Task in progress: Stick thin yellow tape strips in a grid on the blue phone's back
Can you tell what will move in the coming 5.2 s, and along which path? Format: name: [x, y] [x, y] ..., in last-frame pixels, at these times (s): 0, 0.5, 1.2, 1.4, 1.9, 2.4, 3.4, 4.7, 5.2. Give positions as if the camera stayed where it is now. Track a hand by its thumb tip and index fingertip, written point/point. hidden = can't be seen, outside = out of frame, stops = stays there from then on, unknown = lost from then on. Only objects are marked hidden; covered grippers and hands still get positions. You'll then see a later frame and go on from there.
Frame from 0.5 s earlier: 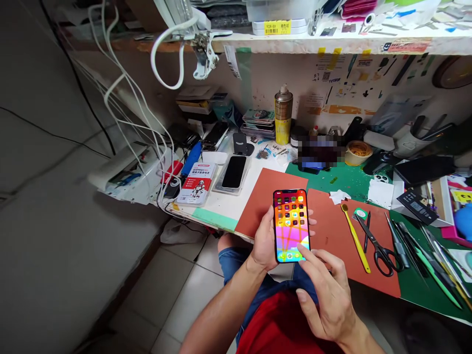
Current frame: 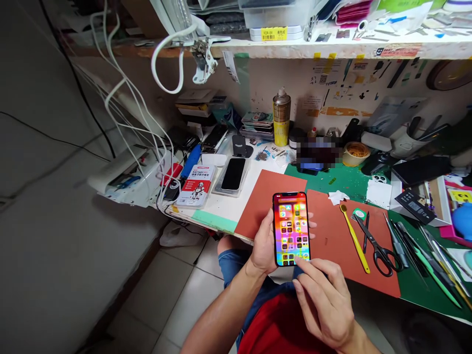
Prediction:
left hand: [274, 206]/[305, 208] [276, 208]/[308, 211] [279, 210]/[311, 211] [278, 209]/[307, 208] [278, 209]/[307, 208] [278, 210]/[308, 210] [278, 210]/[307, 210] [282, 213]/[312, 215] [282, 212]/[311, 214]
right hand: [303, 282]/[294, 282] [297, 280]/[293, 260] [318, 285]/[308, 283] [319, 297]/[307, 288] [311, 300]/[302, 284] [312, 289]/[305, 274] [312, 280]/[304, 263] [308, 276]/[306, 258] [316, 279]/[309, 274]

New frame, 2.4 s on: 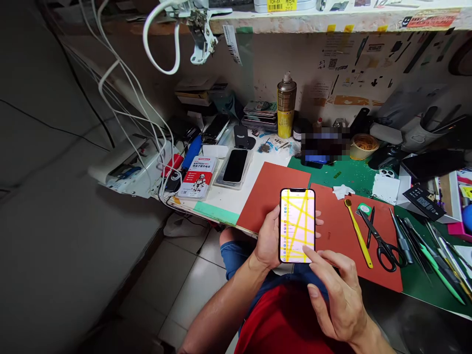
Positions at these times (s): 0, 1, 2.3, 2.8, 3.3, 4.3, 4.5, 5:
right hand: [315, 282]/[308, 267] [314, 273]/[307, 257] [311, 270]/[310, 252] [319, 273]/[313, 268] [317, 294]/[305, 290] [319, 283]/[314, 269] [314, 303]/[304, 291] [318, 261]/[322, 245]

